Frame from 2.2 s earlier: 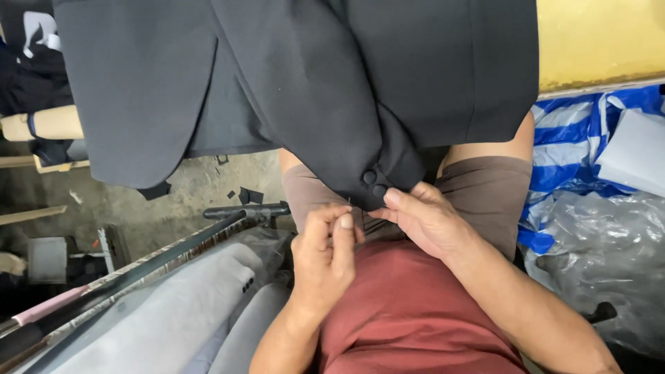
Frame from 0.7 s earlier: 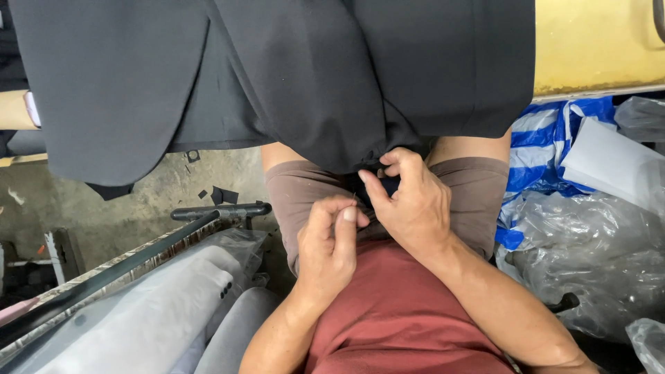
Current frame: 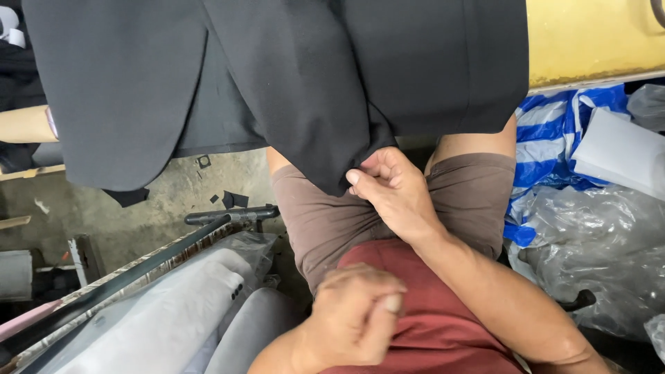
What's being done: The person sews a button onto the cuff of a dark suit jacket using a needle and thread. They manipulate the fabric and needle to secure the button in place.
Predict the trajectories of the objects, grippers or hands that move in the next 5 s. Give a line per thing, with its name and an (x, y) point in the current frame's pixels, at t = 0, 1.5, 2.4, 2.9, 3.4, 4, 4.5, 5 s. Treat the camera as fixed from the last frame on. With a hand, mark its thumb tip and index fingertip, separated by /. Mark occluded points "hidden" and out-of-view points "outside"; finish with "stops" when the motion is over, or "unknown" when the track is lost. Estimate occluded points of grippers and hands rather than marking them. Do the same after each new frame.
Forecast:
dark suit jacket: (299, 75) (298, 79) (301, 77) (300, 75) (299, 76) (306, 63) (303, 52) (287, 60)
sewing needle with thread: hidden (362, 199) (369, 204) (372, 204) (380, 201) hidden hidden hidden
dark fabric-covered button: hidden (377, 194) (385, 199) (381, 201) (390, 199) hidden hidden (372, 185)
left hand: (394, 297)/(403, 289) (358, 213)/(361, 210) (360, 218)/(360, 212) (369, 213)/(365, 210) (375, 207)/(372, 209) (362, 189)/(358, 190) (360, 183)/(355, 186) (328, 180)/(330, 150)
right hand: (352, 175)/(364, 173) (386, 195)/(381, 185) (390, 205)/(391, 194) (386, 208)/(384, 195) (393, 208)/(399, 194) (387, 192)/(389, 188) (391, 177)/(395, 173) (389, 207)/(387, 191)

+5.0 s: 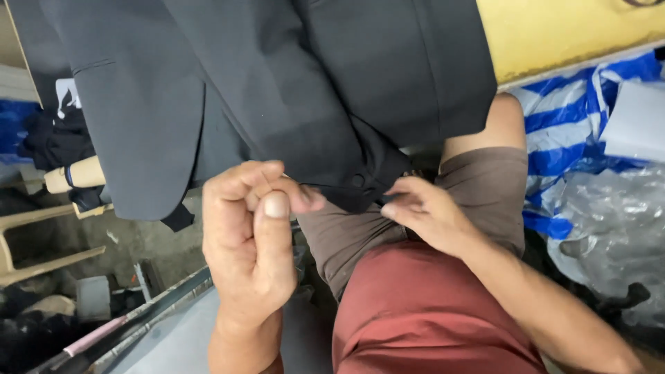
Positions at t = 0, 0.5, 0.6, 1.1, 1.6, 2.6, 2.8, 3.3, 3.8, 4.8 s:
sewing needle with thread: hidden hidden hidden hidden (341, 120) (352, 218) (365, 203) (359, 201) hidden hidden
dark fabric-covered button: (370, 192) hidden hidden hidden (387, 174) (374, 193) (374, 196) (367, 199) (368, 202) (376, 196)
left hand: (273, 200)/(276, 174) (330, 136)/(342, 136) (335, 123)/(344, 126) (302, 176)/(312, 171) (326, 133)/(333, 128) (339, 236)/(340, 221) (349, 212)/(348, 206) (346, 213)/(347, 204) (351, 205)/(352, 206) (374, 228)/(354, 212)
right hand: (387, 212)/(386, 196) (386, 197)/(372, 181) (389, 191)/(377, 187) (384, 186)/(398, 184) (394, 171)/(385, 142) (394, 196)/(382, 185) (392, 199)/(385, 181) (386, 202)/(387, 193) (380, 207)/(395, 213) (399, 199)/(378, 179)

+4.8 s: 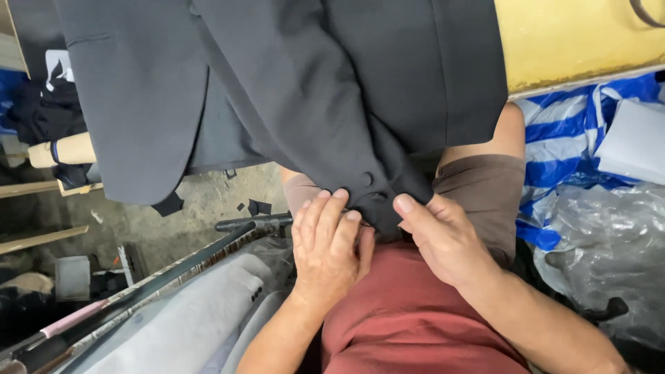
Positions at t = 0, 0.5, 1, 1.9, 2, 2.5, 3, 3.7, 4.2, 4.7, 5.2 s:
dark suit jacket: (291, 83) (290, 78) (278, 75) (261, 72) (261, 72) (264, 73) (263, 69) (268, 70) (266, 72) (277, 71) (271, 73)
left hand: (374, 229)/(356, 211) (353, 231)/(353, 198) (327, 182)/(328, 157) (336, 176)/(328, 164) (330, 175)/(327, 164) (334, 172)/(337, 173) (335, 186)/(327, 171) (331, 179)/(327, 175) (322, 181)/(321, 174) (234, 288)/(233, 284) (318, 246)/(321, 221)
right hand: (401, 201)/(382, 179) (405, 232)/(423, 207) (395, 155)/(381, 145) (367, 135)/(351, 142) (365, 134)/(350, 142) (370, 143)/(355, 149) (359, 142)/(346, 146) (361, 145)/(351, 147) (334, 166)/(327, 167) (332, 163)/(330, 169) (325, 171)/(320, 167)

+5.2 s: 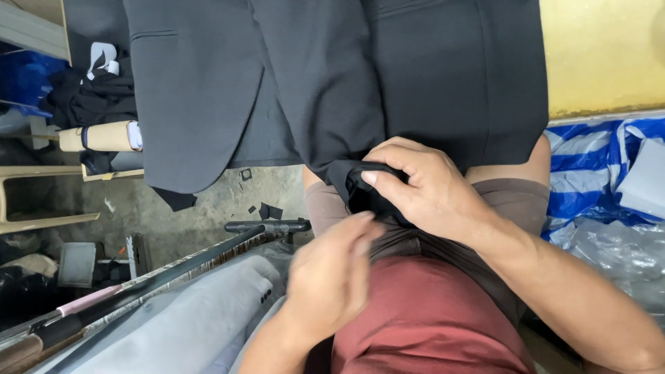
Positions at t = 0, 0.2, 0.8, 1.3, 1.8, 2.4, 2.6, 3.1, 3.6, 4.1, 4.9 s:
dark fabric-covered button: hidden hidden hidden hidden hidden hidden hidden (357, 178) (366, 187) (367, 185) (371, 189)
left hand: (361, 243)/(366, 219) (349, 201)/(356, 188) (341, 204)/(347, 199) (341, 203)/(347, 199) (345, 205)/(352, 201) (343, 200)/(352, 195) (343, 201)/(352, 196) (348, 203)/(353, 204) (357, 207)/(362, 209) (356, 207)/(361, 209) (365, 206)/(370, 213)
right hand: (369, 174)/(363, 170) (371, 171)/(356, 170) (372, 170)/(355, 165) (370, 180)/(355, 168) (378, 183)/(365, 165) (374, 179)/(361, 165) (372, 180)/(359, 165) (369, 194)/(358, 182) (377, 199)/(367, 195) (382, 196)/(373, 191) (380, 201)/(372, 198)

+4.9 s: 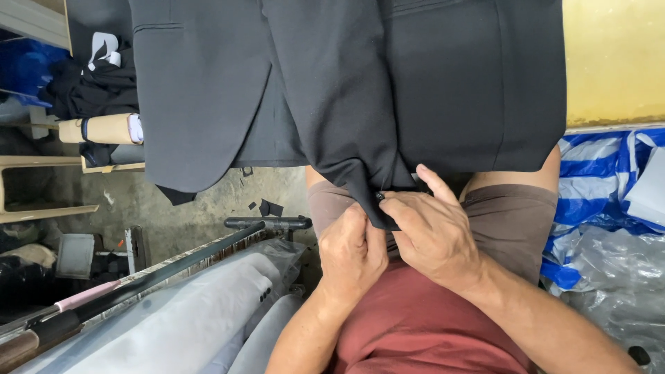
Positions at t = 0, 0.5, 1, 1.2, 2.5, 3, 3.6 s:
dark suit jacket: (341, 78) (340, 77) (343, 82) (341, 83) (339, 97) stops
sewing needle with thread: hidden (381, 191) hidden hidden hidden hidden (384, 226)
dark fabric-covered button: (379, 195) (387, 191) hidden hidden (373, 208) (373, 209) (395, 222)
left hand: (371, 212)/(376, 219) (377, 196)/(377, 185) (336, 171)/(341, 177) (318, 183)/(322, 185) (329, 260)/(336, 261) (371, 285)/(377, 278) (374, 248)/(380, 227)
right hand: (388, 208)/(380, 205) (407, 202)/(396, 207) (422, 196)/(403, 201) (416, 196)/(403, 205) (377, 214)/(375, 207) (372, 220)/(375, 211) (398, 228)/(400, 218)

